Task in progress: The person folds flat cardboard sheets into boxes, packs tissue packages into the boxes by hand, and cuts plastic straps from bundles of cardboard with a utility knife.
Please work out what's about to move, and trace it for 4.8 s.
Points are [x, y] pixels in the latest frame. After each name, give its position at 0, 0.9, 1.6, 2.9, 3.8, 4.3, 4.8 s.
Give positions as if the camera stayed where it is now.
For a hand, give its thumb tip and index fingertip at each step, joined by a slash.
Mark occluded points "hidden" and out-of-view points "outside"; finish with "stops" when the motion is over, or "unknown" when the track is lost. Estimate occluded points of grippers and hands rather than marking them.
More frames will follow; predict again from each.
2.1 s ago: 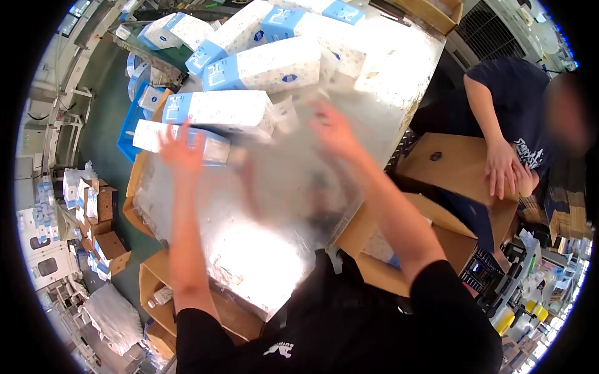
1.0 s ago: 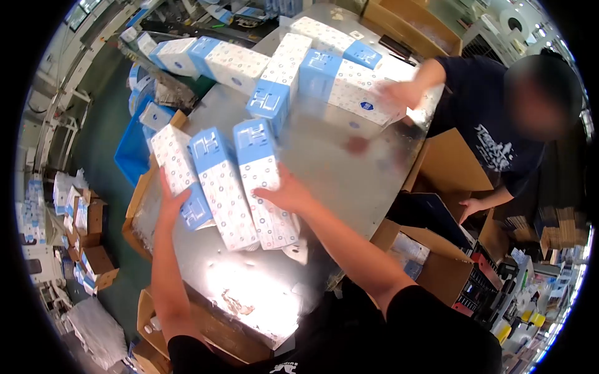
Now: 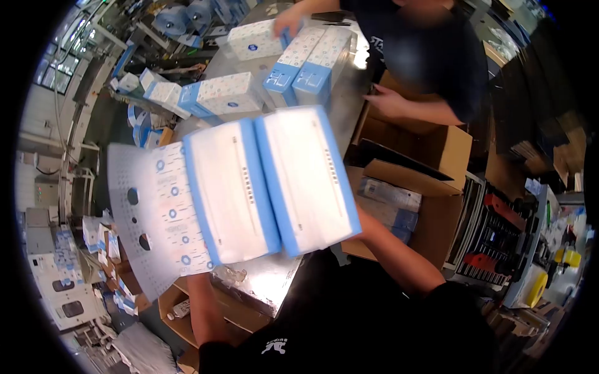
bunch of three blue and white tissue packs: [234, 192] [410, 238] [390, 217] [409, 222] [407, 229] [402, 217] hidden
brown and navy cardboard box: [404, 215] [393, 246] [402, 225] [402, 225] [411, 233] [407, 224] [416, 224]
left hand: [209, 229]/[194, 206] [430, 241]/[438, 212] [377, 257]/[377, 229] [374, 209]/[368, 197] [350, 237]/[344, 233] [388, 229]/[384, 226] [385, 215]/[397, 199]
right hand: [312, 236]/[306, 177] [411, 292]/[409, 295] [395, 236]/[387, 222] [398, 230]/[386, 219] [406, 212]/[413, 189] [406, 251]/[417, 234] [417, 238]/[443, 233]

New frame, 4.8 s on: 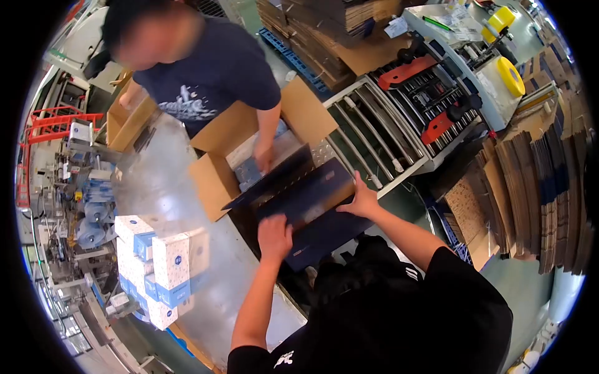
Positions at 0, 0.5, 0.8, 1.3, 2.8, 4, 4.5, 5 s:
brown and navy cardboard box: [312, 211] [357, 158] [395, 112] [430, 83] hidden hidden hidden hidden
green utility knife: [437, 23] [437, 23] [437, 23] [437, 23] [465, 133] [568, 243] hidden hidden
left hand: [288, 230]/[281, 213] [317, 189]/[307, 195] [356, 133]/[340, 136] [397, 103]/[387, 102] [513, 154]/[513, 134] unknown
right hand: [338, 208]/[359, 174] [354, 127]/[362, 114] [389, 97]/[398, 83] [410, 104]/[417, 90] [536, 148]/[538, 146] unknown

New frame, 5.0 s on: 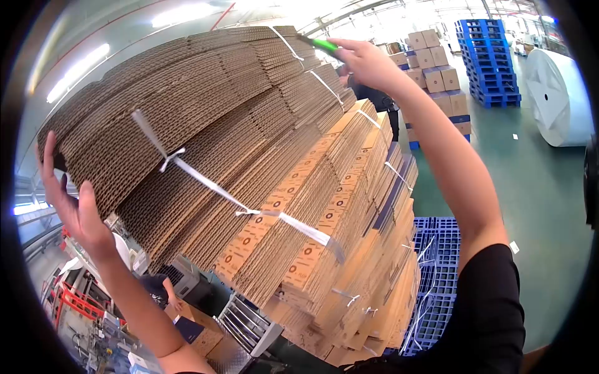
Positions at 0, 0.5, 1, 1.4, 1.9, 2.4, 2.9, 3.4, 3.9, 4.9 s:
green utility knife: [324, 45] [345, 64] [380, 126] [257, 169] [325, 245] [399, 131] [399, 117] [395, 116] [391, 130] [359, 357]
left hand: [80, 182]/[51, 135] [110, 189]/[78, 143] [108, 193]/[75, 162] [95, 220]/[75, 166] [91, 225]/[72, 171] [117, 231]/[86, 195] [240, 312]/[202, 285] [286, 321]/[260, 300] [302, 328]/[270, 303] [292, 361]/[271, 341]
right hand: [336, 52]/[326, 41] [359, 76]/[351, 60] [383, 132]/[371, 118] [237, 252]/[235, 214] [335, 317]/[327, 278] [394, 144]/[387, 148] [392, 123]/[390, 129] [388, 119]/[389, 129] [389, 133]/[386, 133] [373, 364]/[365, 342]

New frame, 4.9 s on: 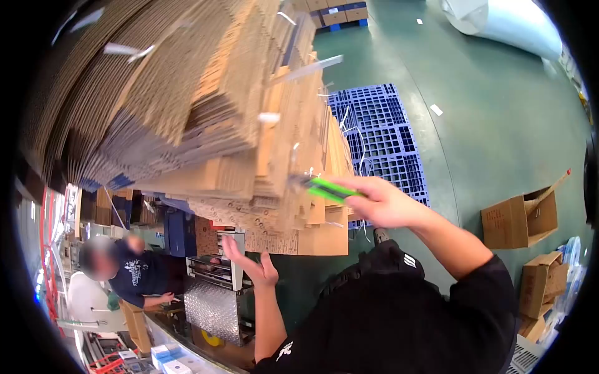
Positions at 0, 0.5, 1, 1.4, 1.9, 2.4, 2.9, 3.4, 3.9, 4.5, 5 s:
green utility knife: [329, 190] [232, 297] [172, 238] [179, 179] stops
left hand: [264, 253]/[229, 240] [272, 320]/[260, 311] [244, 331]/[239, 328] [219, 325]/[218, 323] [202, 308]/[202, 304] [206, 307]/[205, 299] [216, 302]/[215, 293] [204, 300]/[206, 290] [203, 303]/[202, 292] [224, 305]/[226, 298] [220, 292]/[221, 282]
right hand: [350, 198]/[326, 174] [242, 303]/[229, 293] [177, 240]/[171, 235] [179, 193]/[178, 184] [46, 226]/[45, 226] unknown

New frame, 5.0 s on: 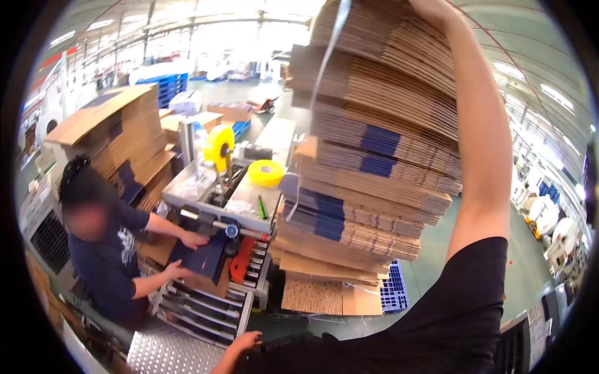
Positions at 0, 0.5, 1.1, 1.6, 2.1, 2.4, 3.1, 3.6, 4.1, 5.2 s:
brown and navy cardboard box: hidden hidden [426, 13] [461, 28] [485, 23] [498, 29] [123, 258] [169, 356] outside [200, 345]
white plastic strap: [320, 75] [320, 75] [320, 75] [320, 75] [212, 113] [309, 193] [168, 194] stops
left hand: [263, 343]/[261, 333] [264, 355]/[261, 344] [258, 360]/[258, 347] [272, 291]/[289, 255] [272, 115]/[251, 100] [301, 261]/[299, 259] [122, 344]/[105, 342] outside unknown
right hand: outside outside/[358, 2] [447, 22]/[445, 15] [484, 24]/[493, 20] unknown

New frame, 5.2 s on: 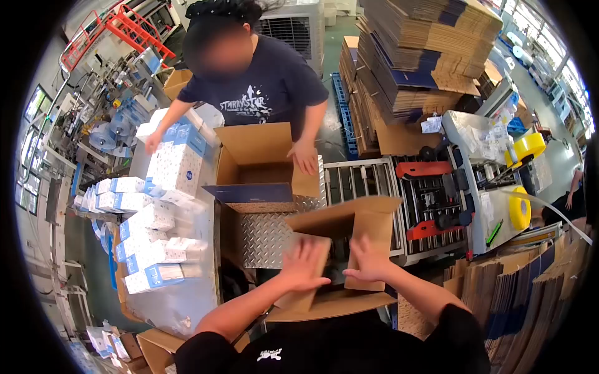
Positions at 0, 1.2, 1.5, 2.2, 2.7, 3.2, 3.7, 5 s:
brown and navy cardboard box: [337, 260] [328, 228] [304, 237] [240, 230] [250, 243] stops
blue and white tissue pack: [147, 221] [147, 221] [147, 221] [136, 223] [151, 234] [170, 212] [267, 244] hidden
blue and white tissue pack: hidden hidden [162, 199] [162, 199] [158, 207] [230, 209] [347, 269] [172, 244]
blue and white tissue pack: hidden hidden hidden [119, 204] [119, 204] [119, 204] [119, 204] [144, 209]
left hand: [319, 281]/[314, 245] [287, 240]/[281, 216] [263, 251]/[254, 230] [157, 230]/[148, 209] [155, 226]/[138, 217] [176, 239]/[169, 220] [250, 253]/[255, 242] [168, 214]/[169, 203]
right hand: [353, 273]/[362, 247] [296, 268]/[292, 247] [352, 241]/[359, 229] [216, 215]/[213, 193] [172, 219]/[171, 192] [238, 191]/[238, 176] [322, 235]/[326, 224] [169, 223]/[161, 198]

